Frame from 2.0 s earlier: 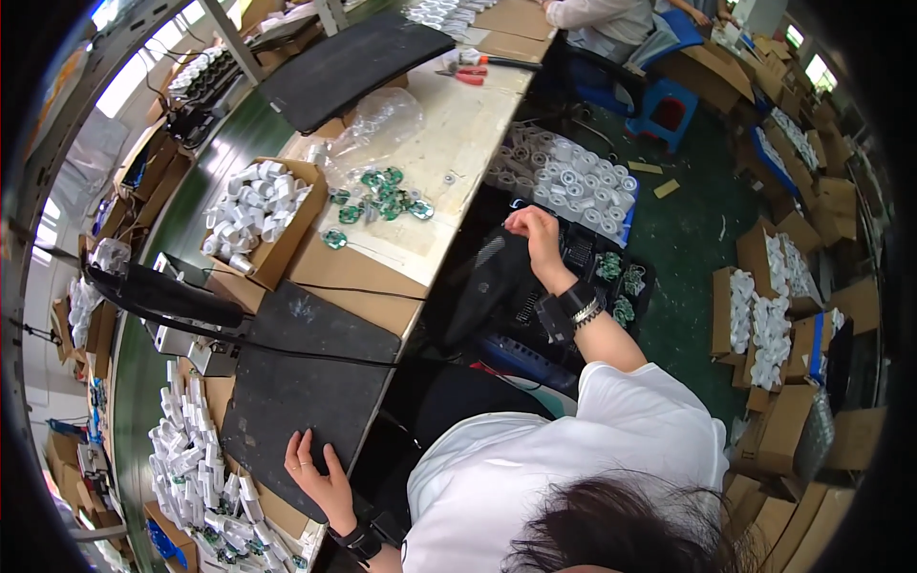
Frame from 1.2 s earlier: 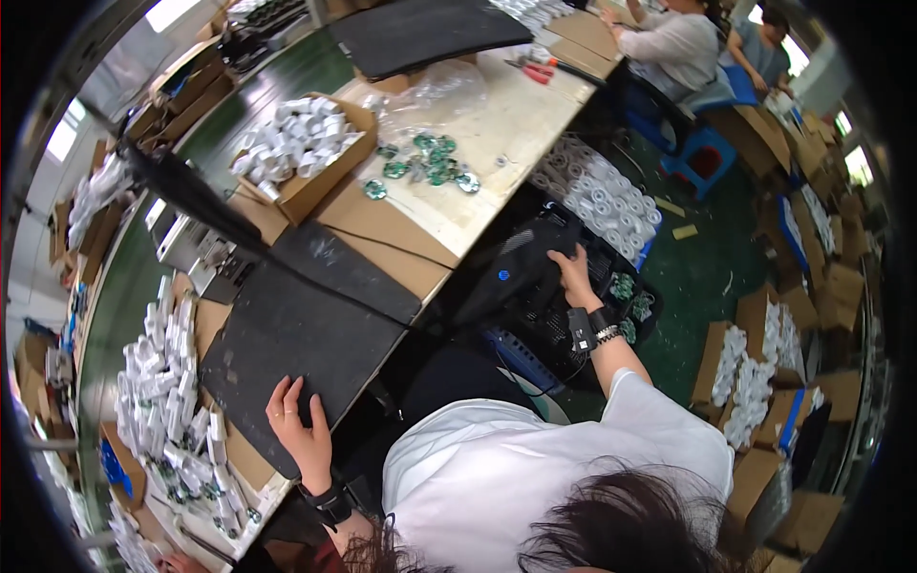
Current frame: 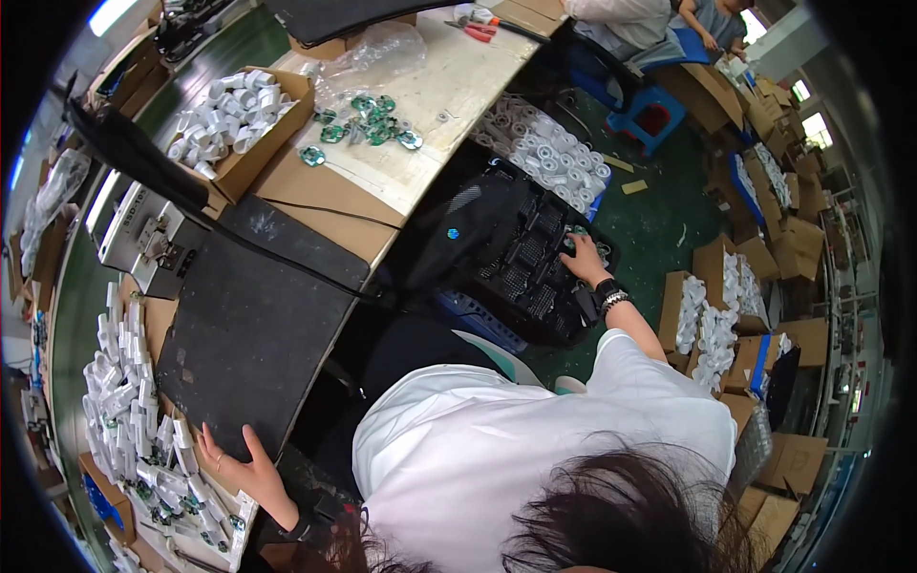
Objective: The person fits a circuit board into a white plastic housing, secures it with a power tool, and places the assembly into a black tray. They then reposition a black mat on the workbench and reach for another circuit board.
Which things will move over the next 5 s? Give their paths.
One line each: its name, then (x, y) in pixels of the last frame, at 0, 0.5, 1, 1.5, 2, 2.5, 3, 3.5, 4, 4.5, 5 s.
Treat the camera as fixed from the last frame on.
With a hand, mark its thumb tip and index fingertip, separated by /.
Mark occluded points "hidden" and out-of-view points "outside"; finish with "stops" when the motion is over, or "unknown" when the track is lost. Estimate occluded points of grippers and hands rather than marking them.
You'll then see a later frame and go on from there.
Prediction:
black rectangular mat: (258, 329) (250, 337) (258, 348) (215, 417) (168, 441) (285, 258) (430, 34) outside outside outside outside
left hand: (237, 434)/(207, 425) (220, 463)/(202, 450) (233, 458)/(223, 436) (230, 541)/(231, 517) outside/(220, 559) (261, 490)/(209, 458) (287, 427)/(287, 413) (263, 418)/(281, 418) (264, 414)/(282, 414) (271, 411)/(282, 408) (271, 410)/(286, 419)
right hand: (561, 257)/(567, 236) (429, 231)/(423, 200) (366, 262)/(351, 240) (390, 248)/(377, 222) (389, 309)/(366, 285) (402, 391)/(367, 361) (478, 77)/(463, 76) outside (369, 17)/(394, 7) outside outside/(825, 512)

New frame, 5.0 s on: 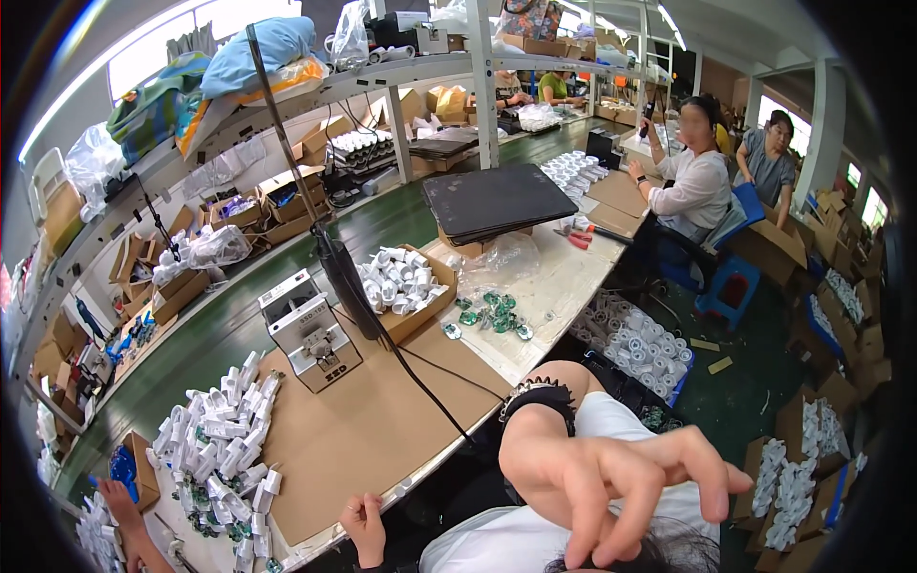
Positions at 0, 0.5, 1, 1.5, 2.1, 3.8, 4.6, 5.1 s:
left hand: (365, 497)/(375, 509) (367, 497)/(375, 507) (370, 498)/(377, 507) (367, 499)/(375, 509) (369, 496)/(376, 506) (348, 541)/(358, 530) outside outside
right hand: (629, 547)/(756, 471) (635, 551)/(749, 498) (632, 555)/(742, 507) (544, 332)/(580, 259) (594, 185)/(574, 165) (520, 276)/(517, 270) (513, 276)/(510, 269) (518, 264)/(516, 261)

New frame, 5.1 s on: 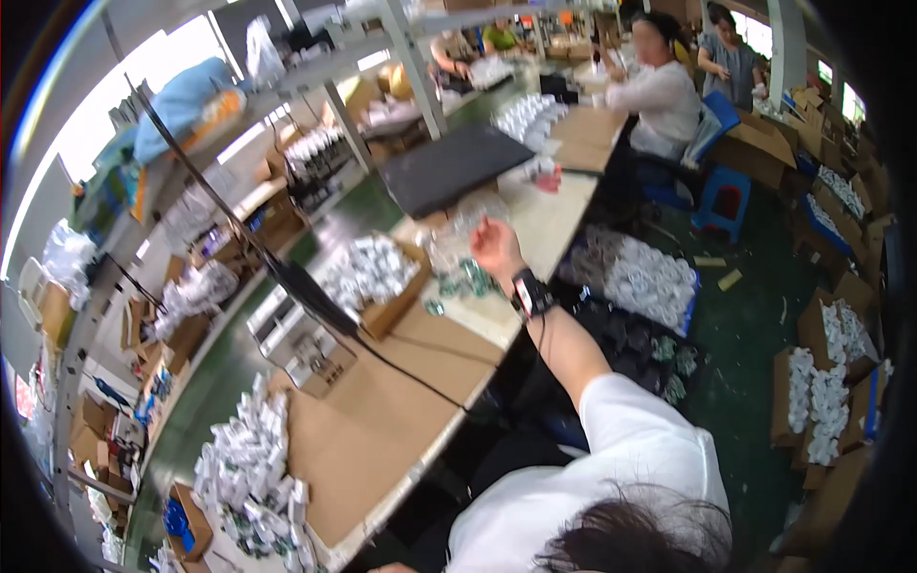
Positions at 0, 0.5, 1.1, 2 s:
left hand: outside outside/(407, 555) (366, 535)/(372, 531) (355, 509)/(360, 509)
right hand: (485, 223)/(481, 220) (477, 230)/(472, 225) (466, 244)/(460, 239) (464, 255)/(458, 251)

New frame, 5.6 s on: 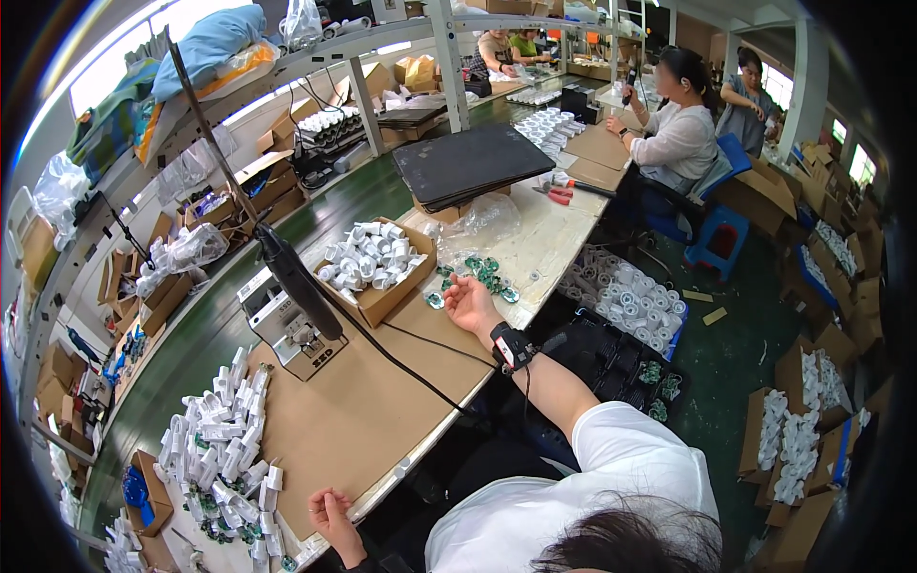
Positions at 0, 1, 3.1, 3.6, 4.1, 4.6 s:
left hand: (326, 495)/(329, 491) (330, 498)/(332, 493) (343, 500)/(345, 495) stops
right hand: (459, 280)/(451, 277) (430, 299)/(415, 296) (361, 353)/(363, 347) (298, 372)/(300, 367) (264, 318)/(253, 312) (386, 368)/(371, 366)

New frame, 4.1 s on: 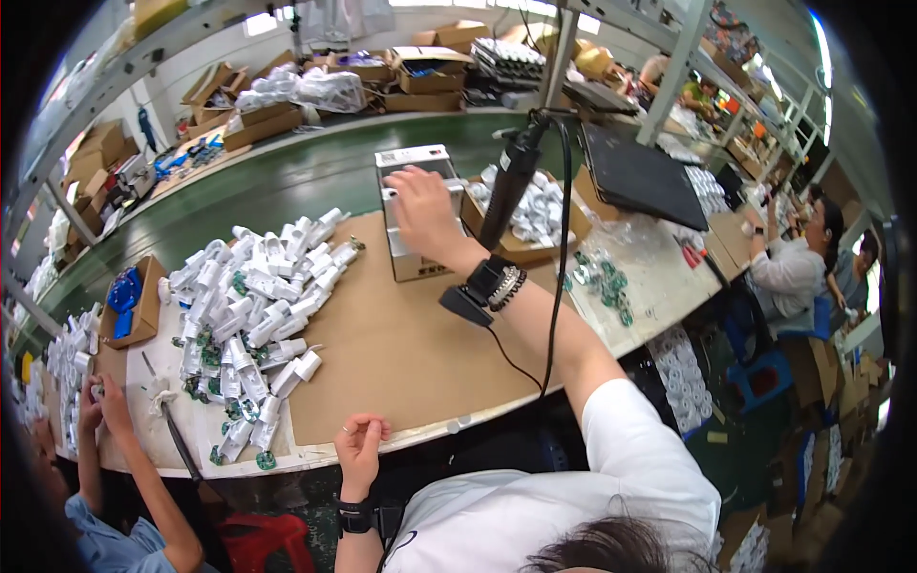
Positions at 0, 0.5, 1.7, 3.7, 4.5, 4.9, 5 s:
thin black power cord: (542, 313) (542, 313) (542, 313) (539, 313) (529, 327) (525, 325) (522, 324)
right hand: (402, 197)/(394, 185) (493, 317)/(481, 308) (542, 233)/(547, 228) (551, 330)/(547, 306) (546, 350)/(547, 339) (554, 366)/(554, 353) (554, 374)/(555, 354)

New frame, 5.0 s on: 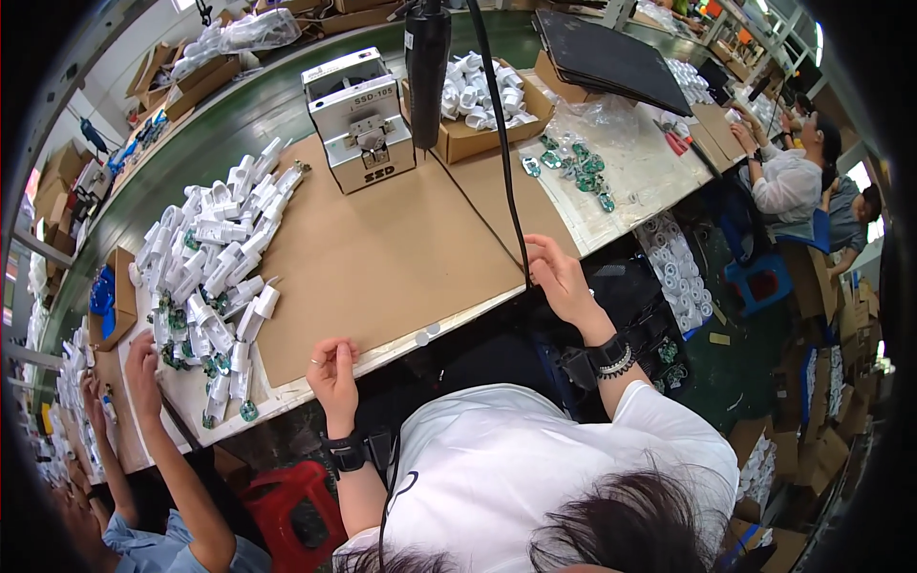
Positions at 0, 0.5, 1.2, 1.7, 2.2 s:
thin black power cord: (480, 215) (481, 219) (499, 224) (487, 203) (494, 224)
right hand: (528, 268)/(527, 246) (526, 289)/(528, 263) (503, 324)/(501, 308) (492, 314)/(496, 297) (491, 316)/(495, 294)

